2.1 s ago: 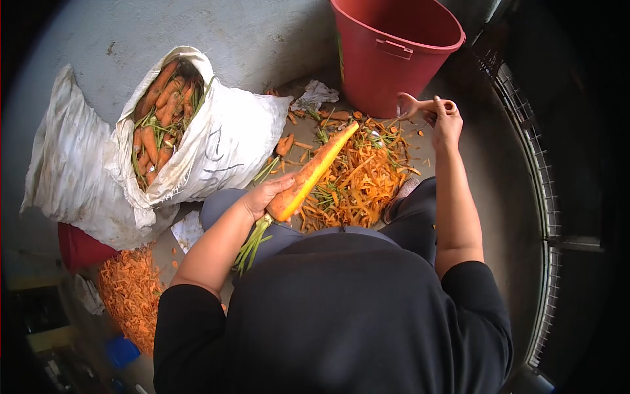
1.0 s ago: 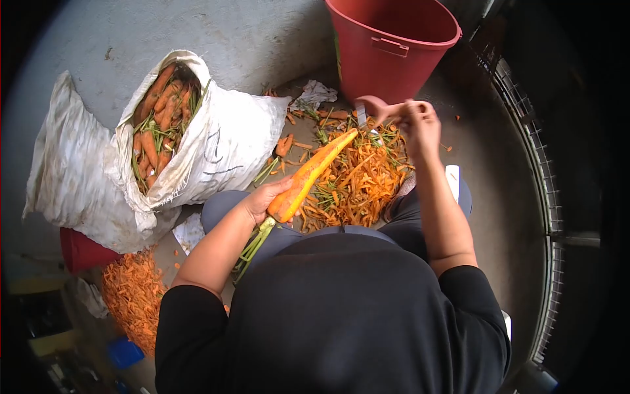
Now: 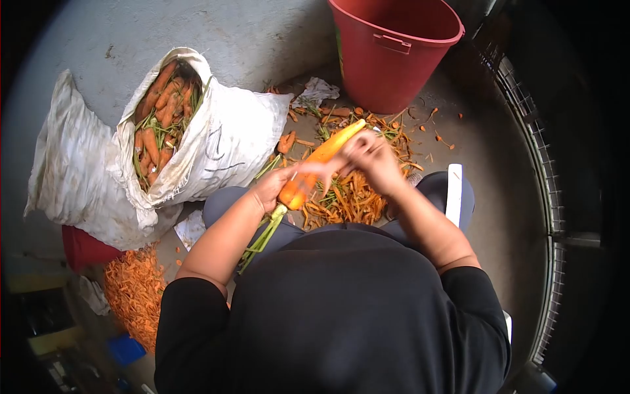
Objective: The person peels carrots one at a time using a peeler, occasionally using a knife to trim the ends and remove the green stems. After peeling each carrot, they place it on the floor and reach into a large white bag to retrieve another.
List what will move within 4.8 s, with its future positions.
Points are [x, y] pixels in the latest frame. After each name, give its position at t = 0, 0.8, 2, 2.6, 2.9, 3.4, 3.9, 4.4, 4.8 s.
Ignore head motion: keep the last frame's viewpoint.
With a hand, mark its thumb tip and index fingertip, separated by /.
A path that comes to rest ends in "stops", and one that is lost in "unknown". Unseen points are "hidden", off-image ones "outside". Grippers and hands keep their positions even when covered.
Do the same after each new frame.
long carrot with green stems: [317, 163] [311, 170] [306, 180] [375, 111] [364, 140] [342, 132] [333, 133] [300, 120] [264, 110]
pink Y-shaped peeler: [330, 167] [342, 145] [390, 122] [367, 146] [348, 151] [322, 149] [317, 151] [298, 128] [281, 108]
broad knife with black handle: [454, 199] [454, 199] [454, 199] [454, 199] [449, 188] [413, 188] [383, 140] [282, 123] [287, 93]
left hand: [296, 162]/[314, 172] [293, 168]/[309, 181] [283, 180]/[298, 200] [354, 156]/[373, 126] [347, 172]/[349, 144] [328, 160]/[322, 139] [323, 160]/[316, 138] [294, 113]/[307, 114] [253, 101]/[268, 101]
right hand: [345, 149]/[346, 150] [356, 126]/[356, 130] [397, 110]/[400, 113] [374, 168]/[374, 155] [424, 215]/[440, 193] [421, 203]/[422, 204] [404, 163]/[408, 157] [325, 154]/[334, 141] [319, 119]/[333, 106]

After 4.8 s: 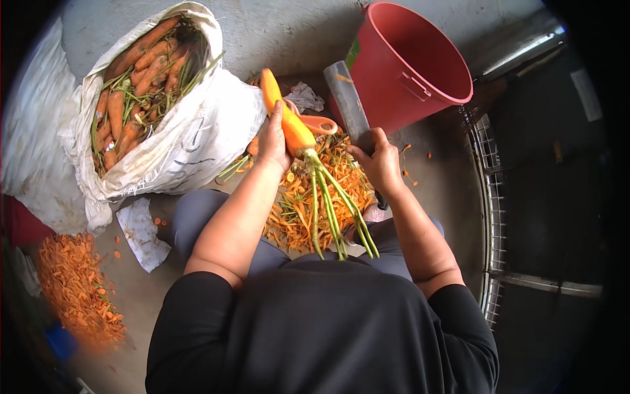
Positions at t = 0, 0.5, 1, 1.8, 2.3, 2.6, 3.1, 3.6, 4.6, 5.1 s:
long carrot with green stems: [286, 118] [302, 139] [301, 140] [339, 141] [333, 164] [331, 166] [321, 166] [322, 158] hidden hidden
pink Y-shaped peeler: [307, 122] hidden hidden [286, 127] [320, 147] [313, 148] [303, 149] [320, 185] [191, 17] [152, 92]
broad knife with black handle: [355, 123] [318, 130] [316, 129] [382, 135] [369, 144] [360, 142] [353, 157] [369, 171] [437, 240] [433, 239]
left hand: [279, 103]/[292, 108] [303, 116]/[319, 124] [301, 120]/[322, 127] [292, 139]/[289, 135] [324, 169]/[324, 155] [317, 173]/[322, 159] [307, 172]/[307, 156] [322, 180]/[324, 168] [208, 36]/[213, 31] [149, 113]/[157, 100]
right hand: [348, 149]/[365, 141] [326, 167]/[345, 147] [320, 165]/[341, 149] [369, 145]/[373, 149] [358, 173]/[362, 164] [349, 172]/[359, 155] [352, 157]/[347, 174] [377, 157]/[363, 177] [427, 257]/[443, 258] [424, 253]/[443, 242]

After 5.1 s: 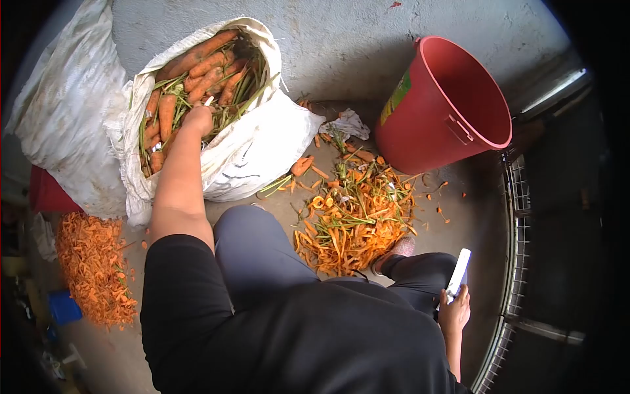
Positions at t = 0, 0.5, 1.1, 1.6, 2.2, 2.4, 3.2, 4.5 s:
shorter carrot: hidden [204, 85] [319, 79] [386, 194] [378, 189] [371, 179] [373, 201] [378, 218]
pink Y-shaped peeler: [207, 103] [179, 79] [270, 143] [366, 231] [360, 224] [388, 197] [410, 190] [442, 188]
left hand: [202, 123]/[210, 111] [193, 100]/[188, 77] [299, 110]/[294, 96] [377, 218]/[387, 204] [379, 210]/[385, 184] [371, 201]/[365, 175] [373, 189]/[382, 195] [375, 207]/[386, 213]
right hand: [445, 294]/[465, 286] [450, 274]/[467, 262] [401, 237]/[407, 226] [390, 213]/[382, 215] [353, 224]/[358, 222] [382, 216]/[384, 216] [446, 191]/[439, 189] [453, 176]/[456, 179]

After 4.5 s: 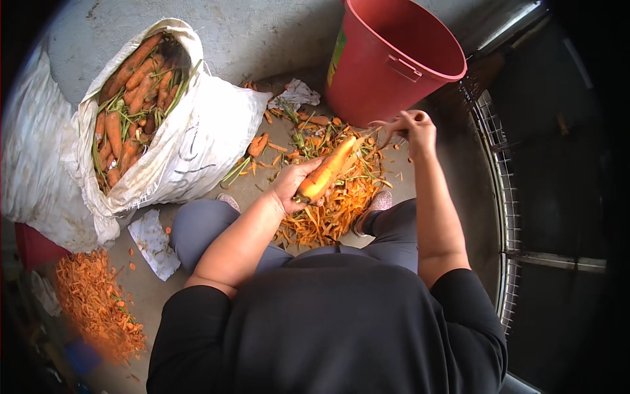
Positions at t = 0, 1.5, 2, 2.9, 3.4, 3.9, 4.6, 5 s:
pink Y-shaped peeler: [394, 126] [339, 169] [338, 176] [365, 157] [377, 146] [391, 135] [338, 181] [363, 157]
right hand: [403, 111]/[407, 114] [355, 148]/[353, 142] [350, 157]/[350, 152] [385, 137]/[385, 136] [398, 130]/[396, 132] [409, 123]/[411, 125] [348, 163]/[347, 157] [377, 140]/[379, 135]

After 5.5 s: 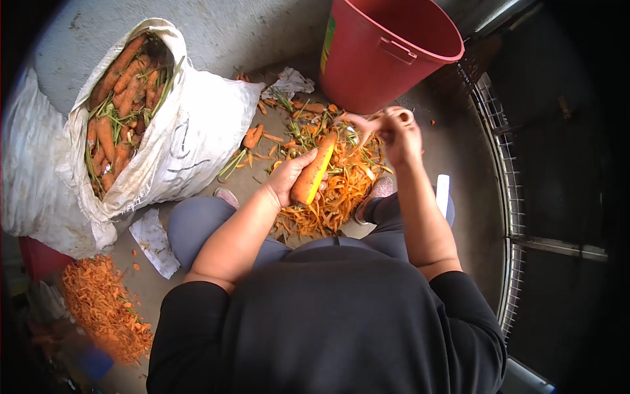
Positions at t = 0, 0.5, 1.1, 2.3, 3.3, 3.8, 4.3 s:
pink Y-shaped peeler: [372, 126] [377, 121] [354, 146] [323, 179] [344, 155] [368, 130] [330, 176]
right hand: [390, 110]/[389, 111] [394, 105]/[395, 106] [371, 125]/[372, 122] [330, 161]/[330, 157] [357, 131]/[356, 128] [385, 112]/[384, 110] [341, 154]/[339, 149]

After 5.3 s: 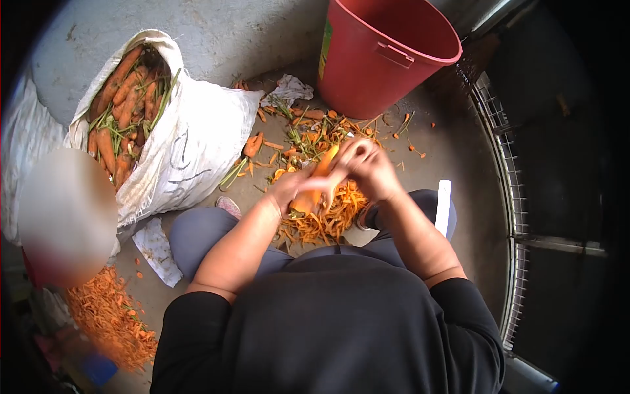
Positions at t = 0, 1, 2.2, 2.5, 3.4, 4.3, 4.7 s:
shorter carrot: [313, 183] [330, 201] [325, 175] [322, 175] [309, 183] [312, 173] [320, 166]
pink Y-shaped peeler: [333, 179] [341, 209] [312, 160] [312, 159] hidden hidden [304, 156]
broad knife with black handle: [443, 212] [446, 222] [356, 154] [354, 146] [319, 149] [318, 141] [341, 149]
left hand: [314, 162]/[328, 171] [340, 209]/[348, 192] [332, 191]/[334, 168] [331, 188]/[332, 168] [306, 153]/[316, 156] [307, 158]/[318, 165] [327, 180]/[317, 166]
right hand: [343, 157]/[343, 155] [427, 229]/[446, 220] [346, 158]/[338, 169] [343, 155]/[342, 172] [311, 198]/[340, 170] [318, 180]/[339, 168] [342, 153]/[337, 168]

